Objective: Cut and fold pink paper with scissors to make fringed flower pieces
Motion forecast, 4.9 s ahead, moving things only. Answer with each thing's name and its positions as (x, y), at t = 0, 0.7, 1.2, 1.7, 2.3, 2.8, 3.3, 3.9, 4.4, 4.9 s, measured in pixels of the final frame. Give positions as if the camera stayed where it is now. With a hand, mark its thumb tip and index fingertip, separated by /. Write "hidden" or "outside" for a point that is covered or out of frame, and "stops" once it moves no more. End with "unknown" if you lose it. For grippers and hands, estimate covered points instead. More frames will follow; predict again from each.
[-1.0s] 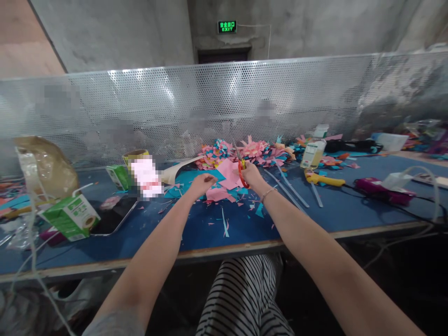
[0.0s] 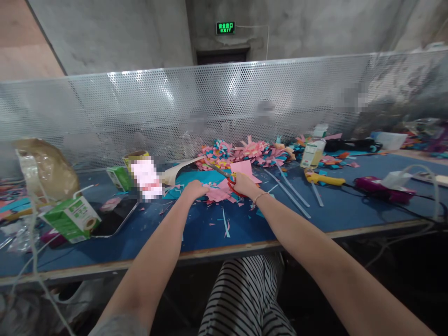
red and yellow scissors: (228, 175) (239, 168) (239, 165) (238, 178) (233, 181) (233, 180) (233, 181) (231, 179) (233, 180) (235, 182)
narrow folded pink paper: (242, 169) (228, 172) (215, 179) (201, 166) (212, 170) (212, 169) (212, 170) (209, 180) stops
right hand: (232, 184)/(234, 179) (230, 173)/(236, 170) (229, 168)/(236, 166) (230, 181)/(237, 181) (227, 186)/(231, 185) (227, 186)/(231, 185) (227, 186)/(234, 186) (231, 185)/(237, 185) (231, 188)/(237, 190) (233, 173)/(239, 194)

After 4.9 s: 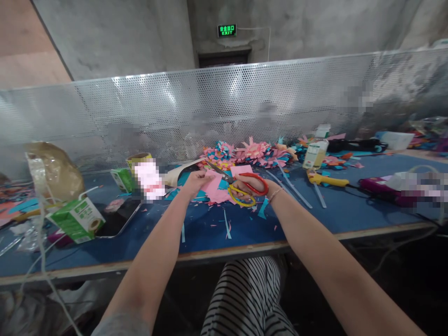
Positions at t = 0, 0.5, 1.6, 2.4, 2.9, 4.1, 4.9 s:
narrow folded pink paper: (212, 182) (212, 183) (216, 188) (214, 191) (217, 196) stops
pink paper sheet: (242, 170) (242, 170) (242, 170) (242, 170) (242, 171) (214, 170) (203, 162)
left hand: (215, 177)/(215, 177) (215, 178)/(216, 177) (219, 182)/(217, 183) (213, 186)/(210, 185) (215, 194)/(212, 191) (206, 172)/(205, 172) (199, 169)/(200, 171)
right hand: (234, 175)/(240, 196) (233, 174)/(239, 192) (234, 174)/(240, 193) (235, 187)/(241, 189) (251, 174)/(249, 166) (230, 177)/(229, 173) (234, 191)/(240, 191)

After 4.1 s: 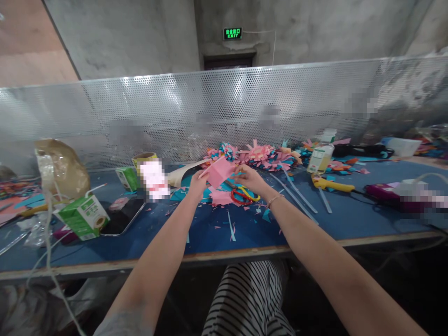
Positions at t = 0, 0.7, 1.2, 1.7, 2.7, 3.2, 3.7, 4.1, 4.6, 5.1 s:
red and yellow scissors: (241, 192) (240, 189) (247, 176) (250, 170) (250, 168) (240, 181) stops
pink paper sheet: (220, 171) (209, 163) (210, 166) (225, 178) (221, 164) (206, 159) (213, 160) (212, 160) (212, 160) (215, 162)
right hand: (235, 179)/(234, 174) (238, 193)/(244, 193) (238, 176)/(245, 176) (238, 172)/(246, 169) (240, 169)/(246, 170) (233, 185)/(240, 181) (230, 184)/(238, 185) (231, 184)/(242, 187) stops

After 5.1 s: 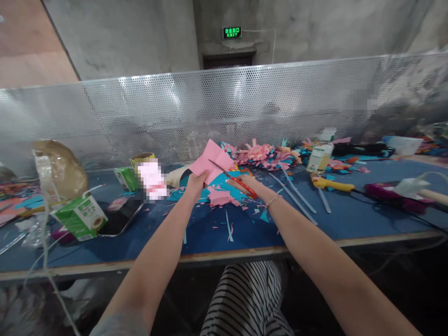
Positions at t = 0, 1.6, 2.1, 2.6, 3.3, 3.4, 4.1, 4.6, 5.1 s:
red and yellow scissors: (234, 179) (235, 181) (237, 178) (239, 175) (241, 182) (242, 183) (241, 179) (243, 177) (261, 161)
pink paper sheet: (211, 161) (220, 165) (218, 167) (212, 174) (212, 180) (213, 179) (214, 179) (216, 178) (214, 176)
pink paper square: hidden hidden hidden (235, 191) (235, 191) (235, 191) (235, 191) (238, 189) (239, 163)
left hand: (210, 170)/(208, 174) (219, 174)/(212, 180) (220, 176)/(212, 183) (217, 176)/(213, 179) (217, 179)/(216, 177) (218, 179)/(216, 177) (216, 179)/(216, 178) (219, 182)/(217, 177) (217, 176)/(216, 176)

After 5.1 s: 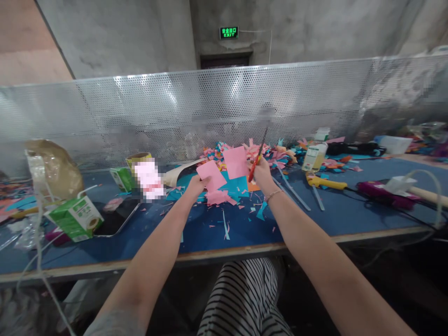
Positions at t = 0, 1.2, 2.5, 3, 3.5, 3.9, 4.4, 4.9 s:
red and yellow scissors: (257, 161) (236, 170) (226, 176) (226, 176) (242, 166) (241, 165) (233, 172) hidden
pink paper sheet: (211, 175) (218, 182) (219, 188) (219, 189) (218, 179) (220, 179) (213, 174) (213, 174)
left hand: (214, 176)/(213, 176) (219, 180)/(217, 184) (221, 184)/(220, 182) (223, 185)/(220, 183) (221, 177)/(220, 182) (224, 180)/(223, 184) (218, 173)/(217, 181) (217, 172)/(217, 175)
right hand: (246, 164)/(250, 161) (228, 176)/(233, 171) (232, 187)/(225, 177) (230, 185)/(225, 177) (229, 169)/(234, 163) (227, 170)/(238, 166) (221, 181)/(230, 174) unknown

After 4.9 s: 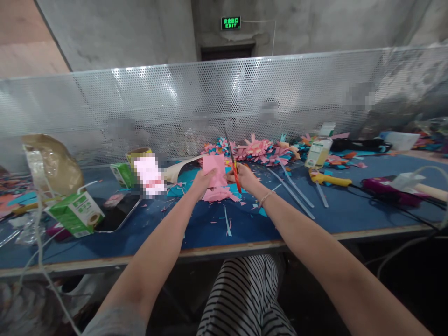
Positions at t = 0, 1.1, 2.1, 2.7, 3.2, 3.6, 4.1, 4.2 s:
red and yellow scissors: hidden (238, 168) (251, 161) (237, 173) (233, 177) stops
pink paper sheet: (214, 170) (218, 170) (226, 161) (201, 154) (210, 156) (210, 157) (211, 158) (215, 159)
left hand: (218, 168)/(219, 172) (221, 171)/(221, 172) (223, 174)/(220, 177) (202, 164)/(202, 168) (208, 166)/(208, 171) (209, 166)/(207, 171) (212, 167)/(209, 173) (214, 169)/(210, 174)

